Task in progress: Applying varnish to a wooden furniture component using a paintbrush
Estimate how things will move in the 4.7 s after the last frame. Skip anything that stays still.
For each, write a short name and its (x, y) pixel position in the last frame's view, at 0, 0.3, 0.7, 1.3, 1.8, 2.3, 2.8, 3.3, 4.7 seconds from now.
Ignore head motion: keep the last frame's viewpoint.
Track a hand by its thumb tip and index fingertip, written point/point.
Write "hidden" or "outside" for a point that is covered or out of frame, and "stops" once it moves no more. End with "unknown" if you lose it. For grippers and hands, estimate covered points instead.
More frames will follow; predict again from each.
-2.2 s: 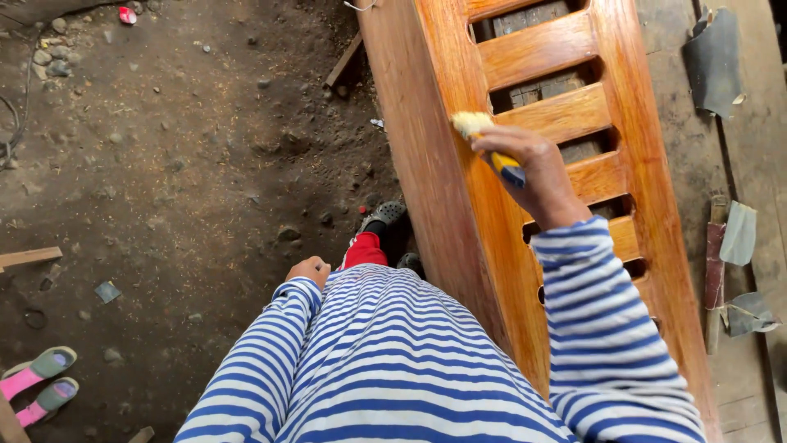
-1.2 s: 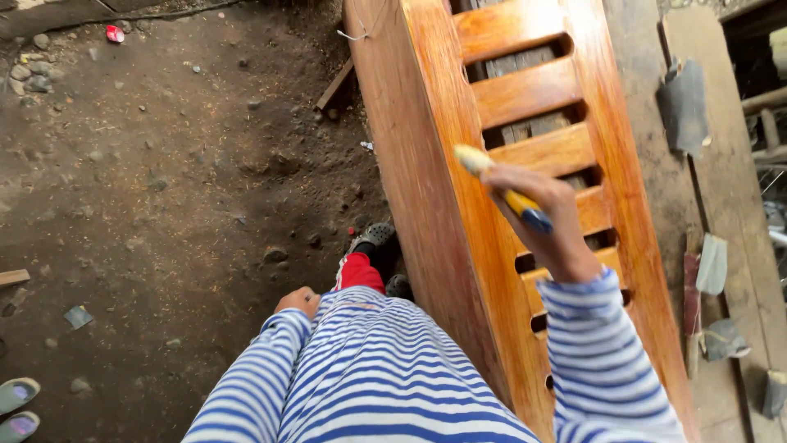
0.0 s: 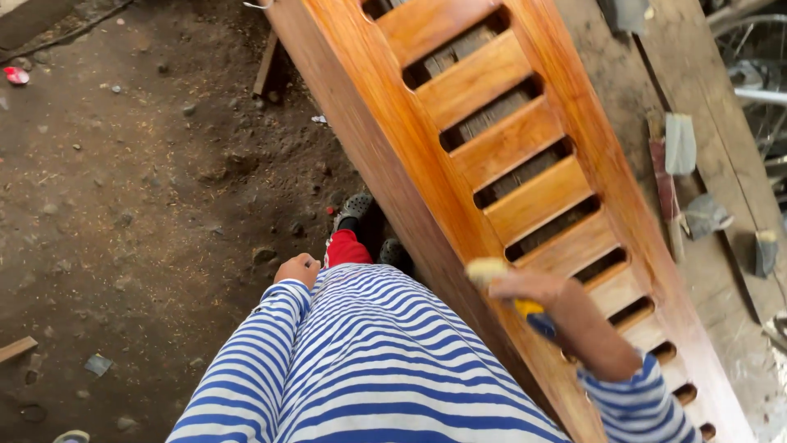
paintbrush with yellow and blue handle: (514, 297) (471, 231) (554, 377) (551, 339) outside (565, 341) (607, 318) (653, 265) (496, 180)
left hand: (316, 262)/(315, 273) (324, 288)/(318, 294) (331, 297)/(326, 304) (343, 275)/(334, 279) (361, 262)/(351, 265) (358, 263)/(348, 264) (338, 275)/(330, 283) (341, 281)/(334, 289) (328, 275)/(324, 283)
right hand: (512, 304)/(491, 299) (465, 235)/(451, 234) (550, 383)/(534, 374) (540, 330)/(549, 324) outside (550, 329)/(558, 322) (579, 312)/(585, 301) (635, 257)/(642, 256) (473, 181)/(482, 174)

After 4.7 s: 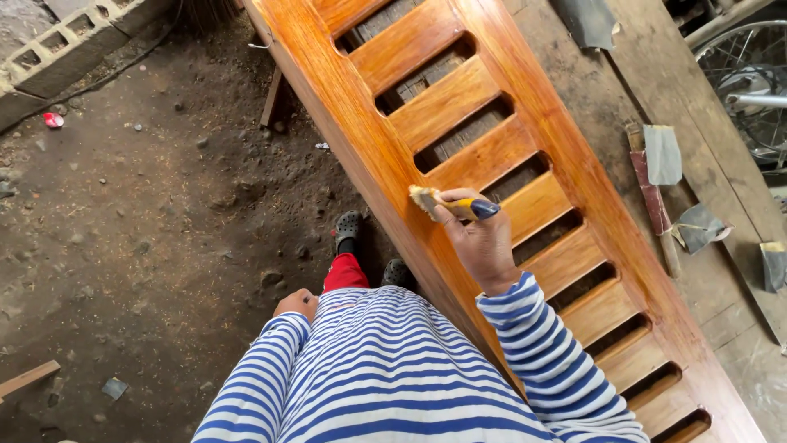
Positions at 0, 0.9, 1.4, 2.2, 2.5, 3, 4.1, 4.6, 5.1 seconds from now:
paintbrush with yellow and blue handle: (454, 206) (427, 171) (515, 104) (422, 80) (406, 56) outside outside outside outside
left hand: (318, 300)/(315, 307) (294, 264)/(292, 272) (286, 258)/(282, 266) (277, 249)/(274, 256) (274, 250)/(274, 256) (269, 228)/(267, 240) (253, 228)/(254, 241) (265, 225)/(265, 237) (243, 232)/(241, 246)
right hand: (433, 207)/(439, 201) (416, 165)/(420, 161) (504, 96)/(512, 98) (406, 80)/(413, 72) (390, 62)/(396, 55) outside outside outside outside

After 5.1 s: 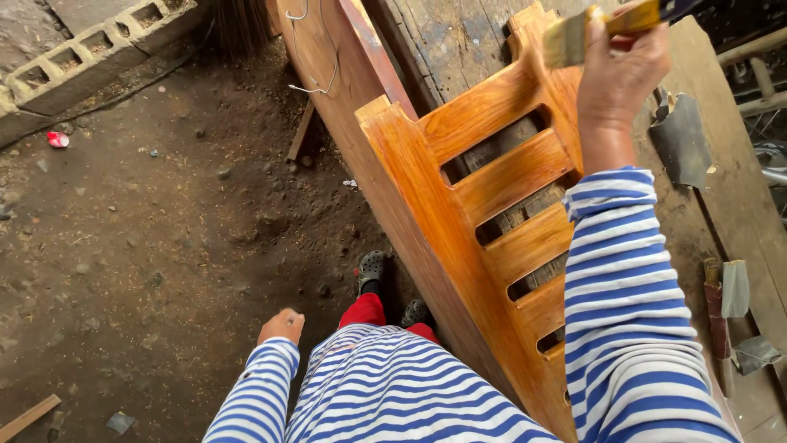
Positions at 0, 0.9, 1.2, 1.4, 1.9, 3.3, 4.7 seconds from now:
paintbrush with yellow and blue handle: (611, 28) (734, 399) (670, 261) (646, 242) outside outside outside
left hand: (299, 315)/(298, 330) (321, 286)/(317, 300) (327, 298)/(324, 309) (345, 303)/(338, 312) (371, 332)/(365, 343) (409, 363)/(396, 368) outside
right hand: (595, 20)/(615, 12) (739, 382)/(779, 417) (668, 245)/(689, 263) (639, 225)/(649, 236) outside outside outside

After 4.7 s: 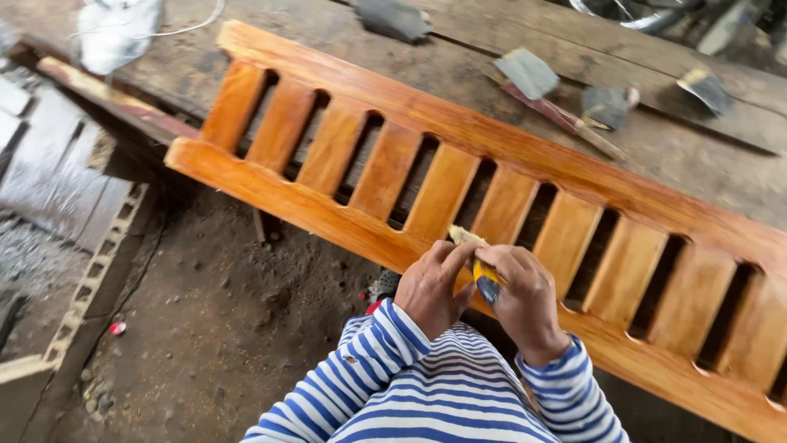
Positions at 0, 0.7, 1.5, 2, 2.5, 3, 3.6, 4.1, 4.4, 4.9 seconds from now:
paintbrush with yellow and blue handle: (477, 261) (237, 199) (230, 184) (216, 163) (187, 164) (321, 218) (282, 210) (572, 354) (484, 316) (476, 319)
left hand: (471, 289)/(479, 245) (250, 187)/(246, 203) (249, 184)/(244, 189) (220, 174)/(208, 169) (192, 155)/(207, 153) (330, 217)/(329, 201) (295, 201)/(294, 192) (579, 365)/(597, 342) (497, 319)/(503, 306) (490, 325)/(496, 314)
right hand: (477, 271)/(478, 254) (350, 258)/(348, 238) (361, 251)/(362, 241) (350, 254)/(350, 243) (338, 245)/(337, 235) (399, 248)/(397, 238) (582, 302)/(583, 299) (670, 361)/(674, 360) (685, 388)/(688, 387) (689, 380)/(689, 377)

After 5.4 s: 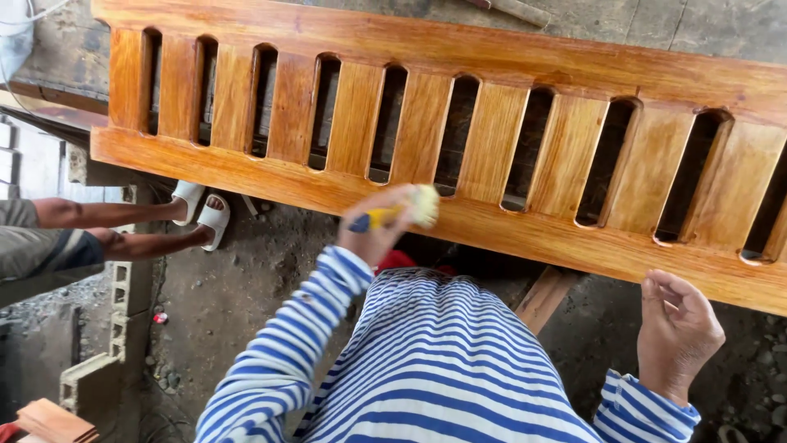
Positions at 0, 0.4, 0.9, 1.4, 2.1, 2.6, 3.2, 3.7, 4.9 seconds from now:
paintbrush with yellow and blue handle: (393, 213) (354, 153) (316, 135) (362, 132) (337, 49) (303, 144) (419, 34) (296, 43) (297, 132)
left hand: (410, 210)/(411, 198) (369, 153)/(365, 133) (335, 133)/(331, 113) (353, 128)/(380, 122) (349, 46)/(358, 34) (322, 160)/(333, 136) (426, 34)/(441, 21) (309, 41)/(301, 44) (308, 132)/(295, 145)
right hand: (650, 277)/(655, 276) (623, 251)/(626, 252) (608, 245)/(609, 245) (585, 244)/(587, 242) (561, 248)/(565, 245) (545, 218)/(549, 215) (577, 261)/(581, 261) (563, 237)/(565, 235) (553, 253)/(558, 251)

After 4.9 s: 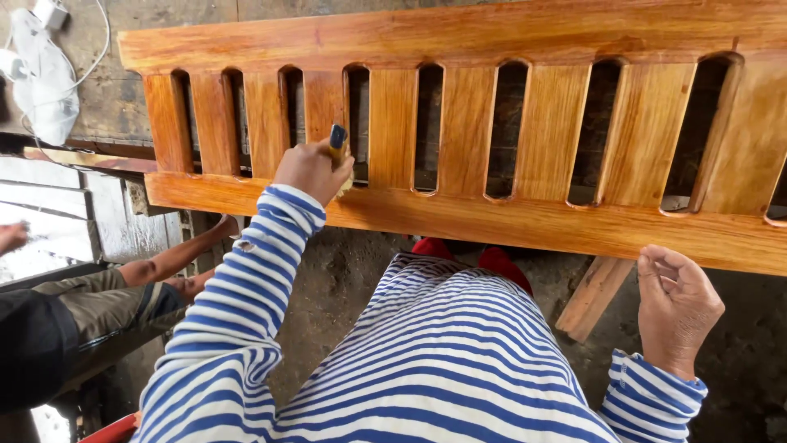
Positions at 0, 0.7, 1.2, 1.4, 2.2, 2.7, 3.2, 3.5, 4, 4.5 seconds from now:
paintbrush with yellow and blue handle: (341, 158) (340, 191) (298, 161) (336, 159) (403, 153) (417, 146) (499, 153) (514, 107) (482, 142) (522, 31)
left hand: (352, 155)/(340, 170) (347, 197)/(355, 180) (322, 159)/(315, 151) (353, 158)/(351, 158) (416, 158)/(400, 167) (423, 155)/(411, 157) (504, 155)/(493, 156) (514, 108)/(513, 103) (502, 137)/(475, 148) (539, 25)/(539, 7)
right hand: (643, 254)/(650, 251) (617, 236)/(623, 233) (649, 229)/(654, 233) (642, 232)/(643, 239) (679, 238)/(682, 241) (716, 240)/(721, 242) (751, 245)/(757, 249) (777, 255)/(783, 256) (778, 253)/outside outside

